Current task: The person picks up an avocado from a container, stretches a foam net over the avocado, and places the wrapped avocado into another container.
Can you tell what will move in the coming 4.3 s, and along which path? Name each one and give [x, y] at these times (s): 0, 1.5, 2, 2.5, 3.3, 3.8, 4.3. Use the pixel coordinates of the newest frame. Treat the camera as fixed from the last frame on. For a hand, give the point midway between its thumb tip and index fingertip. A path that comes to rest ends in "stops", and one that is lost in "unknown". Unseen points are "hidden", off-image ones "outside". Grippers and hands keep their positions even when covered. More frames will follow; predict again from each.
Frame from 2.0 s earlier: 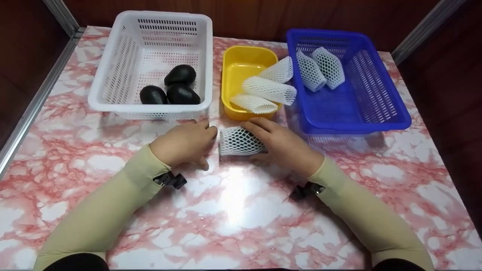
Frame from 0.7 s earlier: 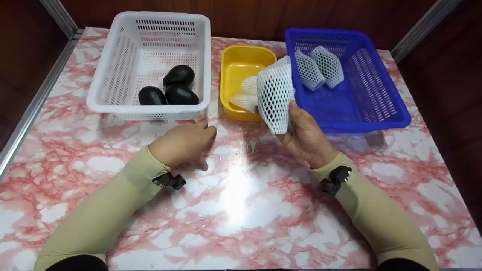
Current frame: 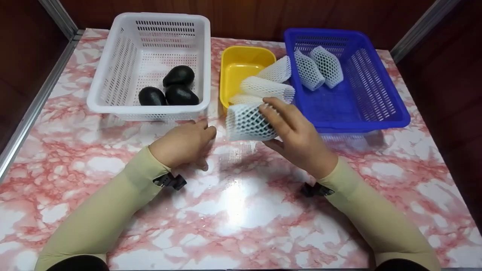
avocado wrapped in white foam net: [252, 122] [320, 76] [318, 84] [316, 90] [312, 96] [320, 99] [320, 99]
right hand: [264, 120] [327, 76] [326, 84] [319, 94] [318, 91] [308, 83] [272, 120]

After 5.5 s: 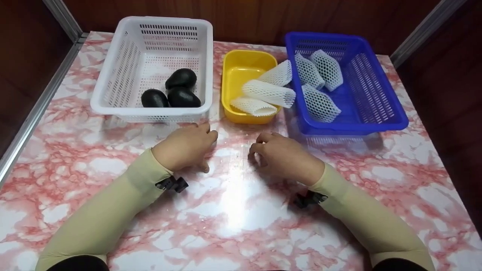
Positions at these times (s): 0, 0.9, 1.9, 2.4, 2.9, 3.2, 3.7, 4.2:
dark green avocado: [182, 78] hidden [189, 74] [188, 75] [187, 72] [182, 68] [185, 62] [205, 65]
left hand: [211, 155] [216, 90] [199, 80] [197, 80] [196, 79] [191, 69] [197, 59] [218, 66]

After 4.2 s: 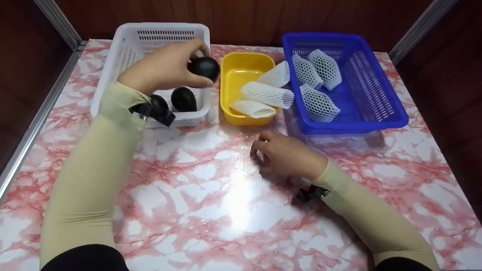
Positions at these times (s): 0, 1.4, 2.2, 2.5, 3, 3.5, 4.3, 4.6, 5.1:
dark green avocado: [202, 69] [262, 154] [264, 156] [264, 157] [264, 159] [258, 159] stops
left hand: [215, 70] [274, 151] [272, 156] [272, 159] [269, 163] [271, 161] [270, 118] [265, 107] [260, 110]
right hand: [262, 162] [276, 149] [275, 149] [274, 151] [273, 148] [273, 149] [278, 154] stops

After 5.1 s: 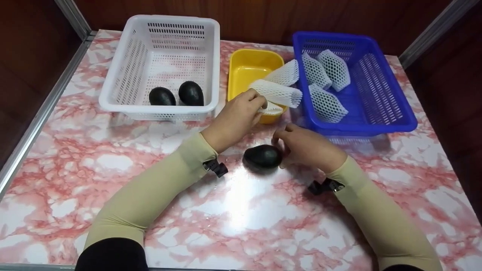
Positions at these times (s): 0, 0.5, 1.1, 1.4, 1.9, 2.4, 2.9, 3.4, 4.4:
white foam net sleeve: [270, 108] [269, 105] [263, 100] [259, 93] [246, 105] [228, 140] [216, 163] [217, 163] [224, 150]
left hand: [268, 107] [265, 101] [261, 89] [253, 82] [238, 100] [230, 150] [230, 150] [226, 153] [224, 141]

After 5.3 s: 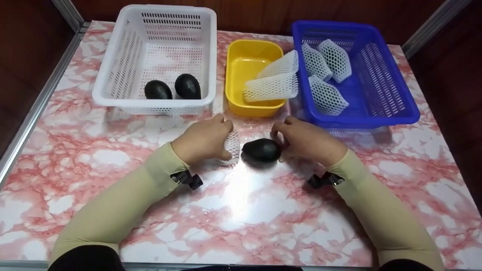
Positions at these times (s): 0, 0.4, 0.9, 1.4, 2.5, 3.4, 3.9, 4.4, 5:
dark green avocado: [262, 150] [262, 150] [262, 150] [262, 150] [258, 155] [245, 142] [247, 141] stops
left hand: [234, 143] [233, 144] [234, 143] [234, 142] [234, 142] [241, 139] [234, 145] [248, 141] [258, 144]
right hand: [281, 146] [282, 145] [282, 138] [274, 128] [257, 155] [250, 140] [250, 140] [251, 139] [251, 144]

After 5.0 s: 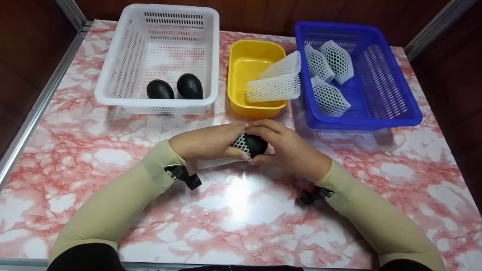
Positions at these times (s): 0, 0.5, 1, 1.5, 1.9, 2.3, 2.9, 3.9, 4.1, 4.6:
white foam net sleeve: [240, 144] [241, 139] [241, 139] [245, 137] [247, 141] [248, 142] [251, 137] [253, 142] stops
right hand: [252, 145] [255, 140] [257, 140] [263, 134] [265, 139] [263, 139] [270, 133] [268, 138] [270, 139] [272, 127]

